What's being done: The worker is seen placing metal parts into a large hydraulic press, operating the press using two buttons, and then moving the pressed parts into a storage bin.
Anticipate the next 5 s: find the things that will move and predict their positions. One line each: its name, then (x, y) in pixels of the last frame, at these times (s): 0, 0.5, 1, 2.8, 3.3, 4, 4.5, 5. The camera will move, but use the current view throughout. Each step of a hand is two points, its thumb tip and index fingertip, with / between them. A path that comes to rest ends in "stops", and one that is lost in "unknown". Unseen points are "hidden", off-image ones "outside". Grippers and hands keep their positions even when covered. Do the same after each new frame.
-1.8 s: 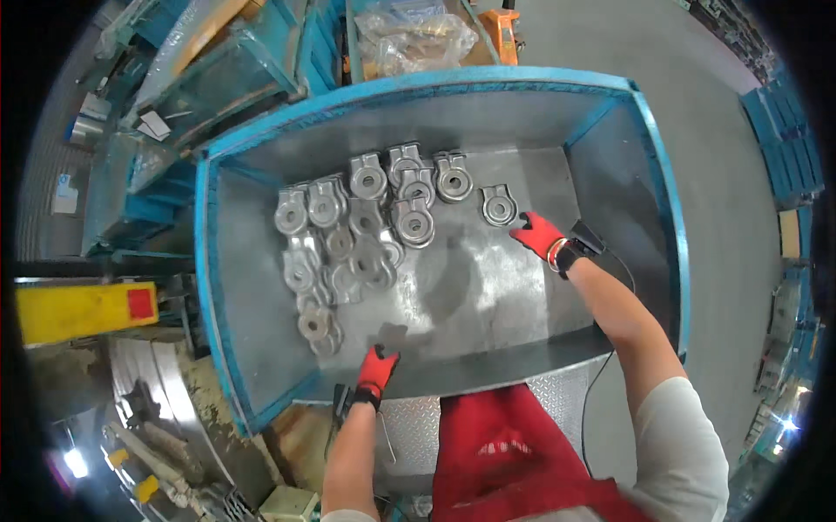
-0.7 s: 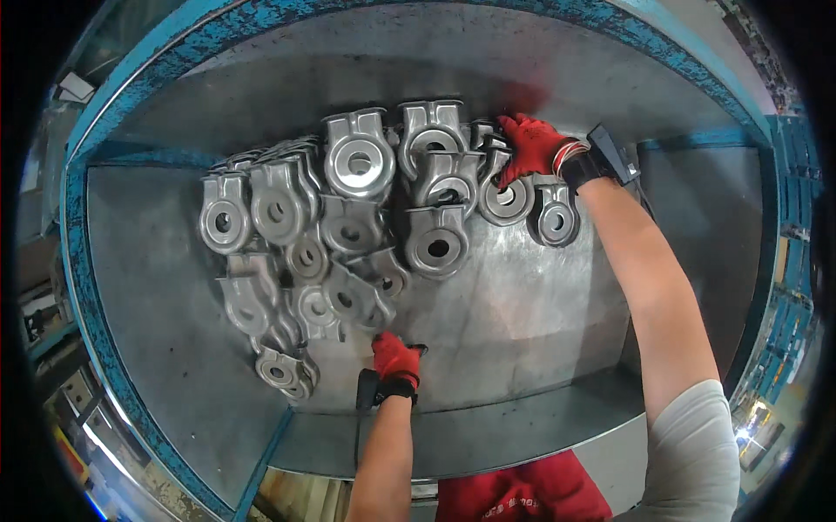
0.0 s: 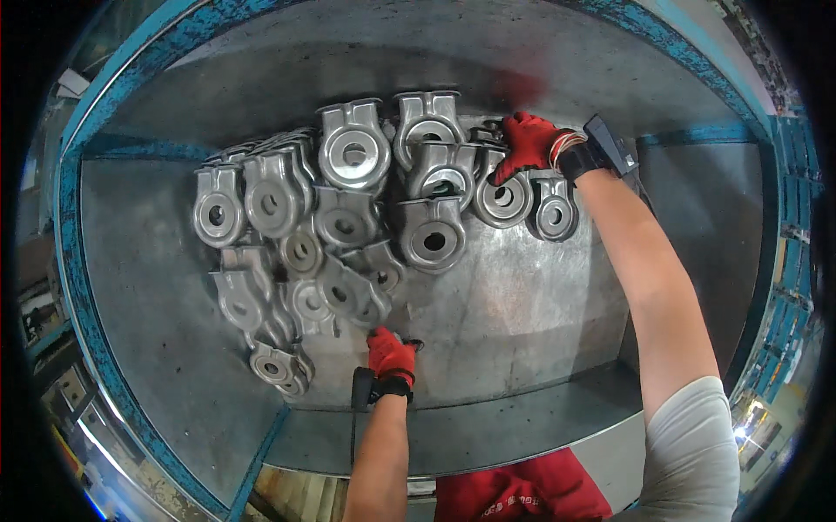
stack of stamped metal brackets: (502, 191) (501, 213) (475, 316) outside hidden hidden hidden hidden
left hand: (414, 344)/(383, 331) (415, 342)/(384, 328) (478, 341)/(450, 309) outside outside outside (219, 519)/outside outside
right hand: (499, 182)/(507, 124) (502, 209)/(512, 160) (488, 332)/(501, 286) outside outside (204, 507)/(175, 485) outside outside

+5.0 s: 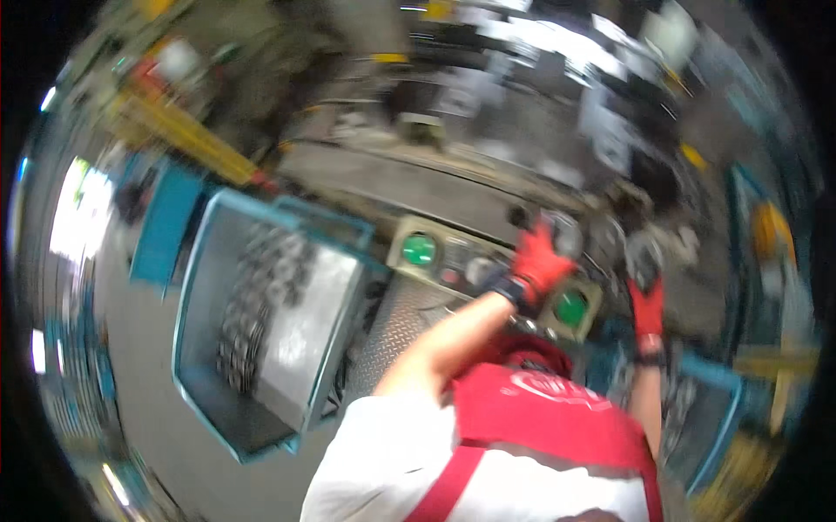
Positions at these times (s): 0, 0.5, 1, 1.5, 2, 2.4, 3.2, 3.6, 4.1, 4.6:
stamped metal bracket: (562, 235) (567, 232) (542, 225) (540, 244) (541, 238) (537, 235) (574, 292) (594, 326) hidden hidden
left hand: (574, 266)/(541, 219) (575, 258)/(550, 208) (550, 249)/(531, 211) (530, 252)/(513, 223) (542, 266)/(538, 252) (544, 261)/(540, 249) (566, 380)/(573, 376) (566, 468)/(572, 467) (582, 452)/(581, 444) (592, 429)/(593, 421)
right hand: (631, 283)/(655, 269) (650, 317)/(675, 309) (642, 290)/(661, 280) (645, 293)/(655, 285) (632, 285)/(640, 279) (622, 284)/(629, 279) (559, 452)/(558, 449) (506, 498)/(507, 489) (530, 511)/(530, 504) (569, 501)/(566, 504)

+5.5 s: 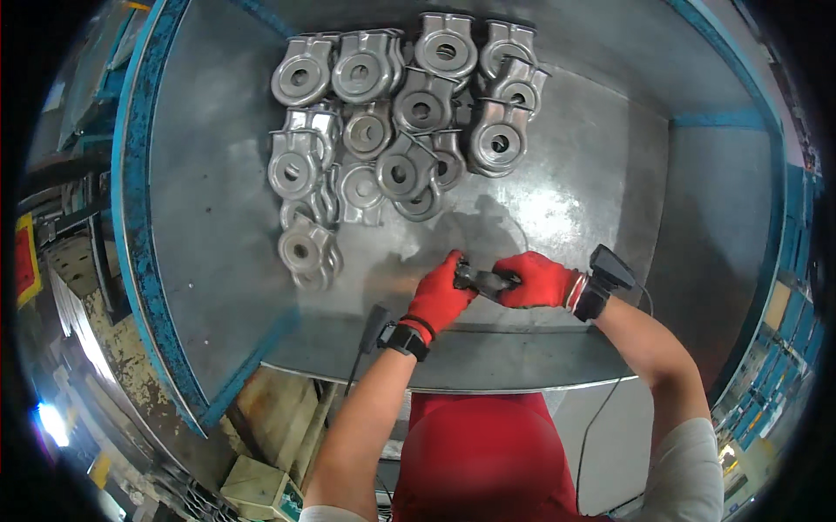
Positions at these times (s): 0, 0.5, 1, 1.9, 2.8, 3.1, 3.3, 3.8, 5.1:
stamped metal bracket: (486, 281) (396, 192) (433, 261) (497, 227) (508, 225) (508, 225) (508, 225) hidden hidden
stack of stamped metal brackets: (409, 175) (414, 154) (461, 261) (445, 275) (452, 277) (464, 293) (495, 253) (504, 230) outside
left hand: (471, 291)/(461, 253) (387, 218)/(389, 205) (416, 274)/(416, 259) (466, 306)/(445, 287) (450, 295)/(417, 265) (458, 295)/(429, 272) (489, 259)/(460, 231) (497, 239)/(468, 210) outside
right hand: (508, 301)/(500, 276) (418, 151)/(431, 126) (473, 247)/(480, 243) (523, 231)/(522, 217) (463, 278)/(474, 264) (484, 290)/(490, 277) (515, 264)/(519, 250) (519, 233)/(526, 214) (410, 514)/(393, 502)

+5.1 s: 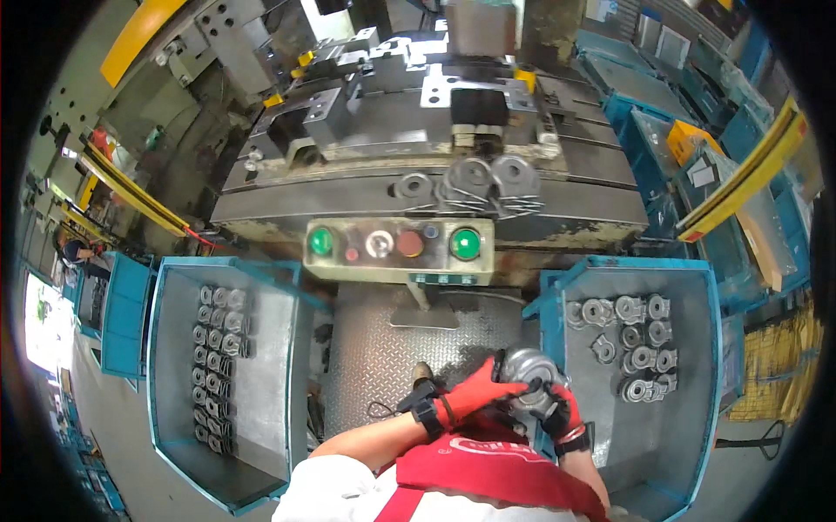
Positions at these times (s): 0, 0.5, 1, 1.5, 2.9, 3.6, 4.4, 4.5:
stack of stamped metal brackets: (530, 381) (441, 281) (421, 208) (420, 182) (404, 180) stops
left hand: (525, 388)/(513, 358) (418, 296)/(417, 277) (408, 228)/(401, 218) (422, 197)/(414, 197) (371, 189)/(373, 184) (501, 331)/(515, 331) (610, 347)/(616, 337) (618, 350)/(622, 339)
right hand: (551, 386)/(545, 374) (462, 315)/(465, 296) (438, 224)/(432, 218) (414, 228)/(424, 197) (445, 253)/(444, 247) (544, 379)/(539, 369) (608, 423)/(602, 423) (613, 421)/(607, 422)

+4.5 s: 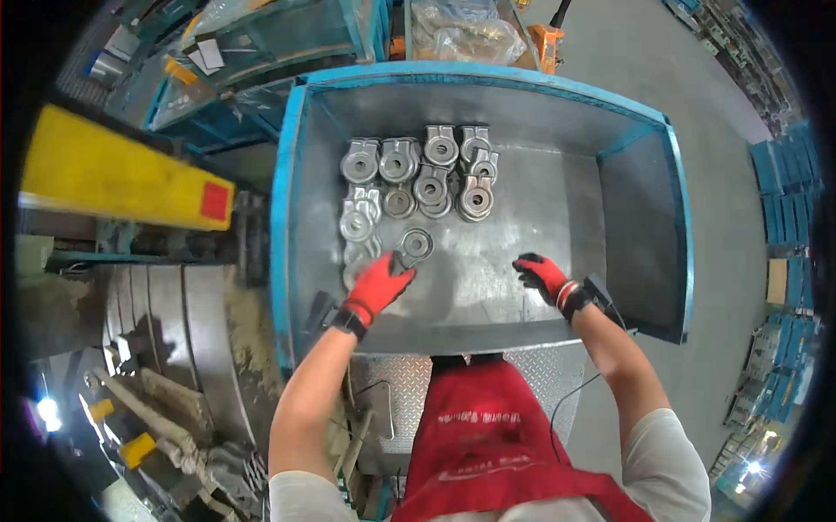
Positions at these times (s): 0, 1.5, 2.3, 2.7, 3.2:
stack of stamped metal brackets: (477, 198) (458, 249) (453, 260) (496, 326) (352, 391)
left hand: (415, 283)/(400, 260) (454, 268)/(430, 266) (460, 281)/(443, 272) (461, 337)/(455, 321) (373, 444)/(366, 431)
right hand: (518, 266)/(516, 265) (466, 267)/(480, 230) (471, 268)/(468, 255) (515, 310)/(504, 301) (376, 364)/(363, 361)

